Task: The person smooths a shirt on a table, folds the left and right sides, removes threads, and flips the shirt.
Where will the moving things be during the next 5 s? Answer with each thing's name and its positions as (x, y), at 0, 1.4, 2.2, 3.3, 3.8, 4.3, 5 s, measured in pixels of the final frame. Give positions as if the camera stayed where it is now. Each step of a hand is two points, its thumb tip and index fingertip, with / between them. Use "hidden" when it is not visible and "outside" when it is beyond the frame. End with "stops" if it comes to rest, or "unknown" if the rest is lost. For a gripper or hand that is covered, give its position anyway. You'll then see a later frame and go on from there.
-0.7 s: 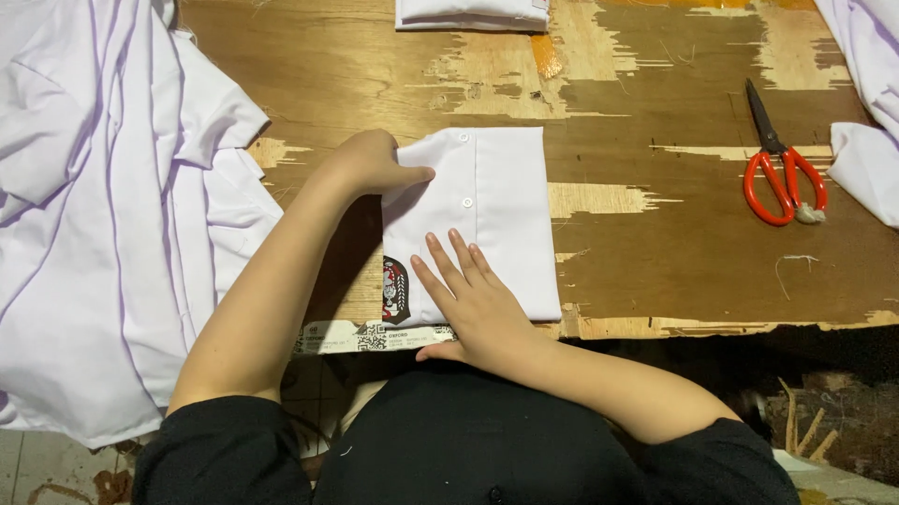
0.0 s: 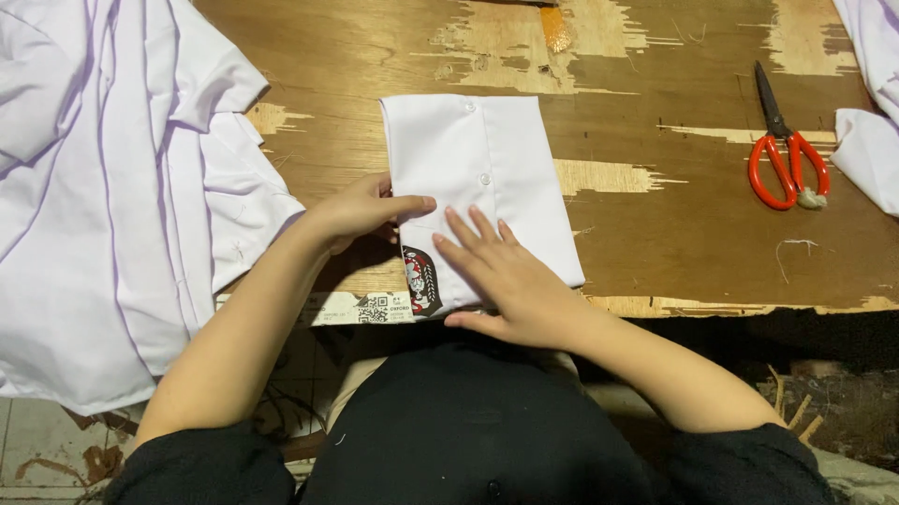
left hand: (429, 205)/(424, 199) (456, 267)/(428, 212) (439, 161)/(421, 110) (511, 175)/(476, 162) (502, 154)/(470, 179) (491, 148)/(466, 159) (486, 149)/(463, 175)
right hand: (449, 324)/(432, 239) (535, 251)/(547, 225) (483, 156)/(481, 112) (468, 298)/(468, 275) (468, 320)/(459, 276) (495, 258)/(486, 245) (472, 274)/(462, 232)

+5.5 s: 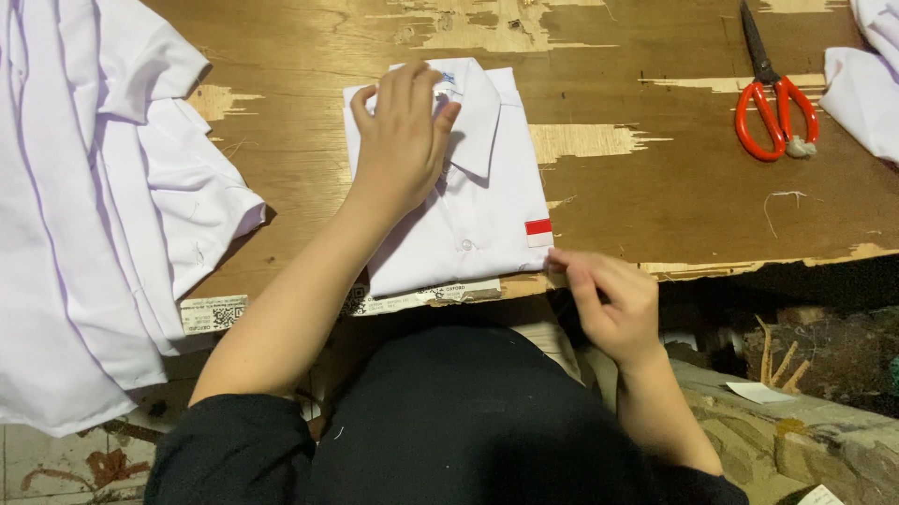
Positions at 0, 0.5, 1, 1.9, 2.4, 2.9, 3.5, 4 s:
left hand: (451, 106)/(440, 83) (481, 233)/(466, 169) (362, 107)/(357, 85) (368, 107)/(375, 109) (378, 114)/(388, 92) (379, 110)/(389, 96) (381, 109)/(387, 104) (379, 105)/(386, 108)
right hand: (573, 269)/(553, 263) (591, 84)/(577, 63) (512, 87)/(517, 81) (515, 97)/(509, 93) (504, 105)/(493, 71) (501, 108)/(493, 82) (503, 100)/(500, 94) (508, 91)/(508, 98)

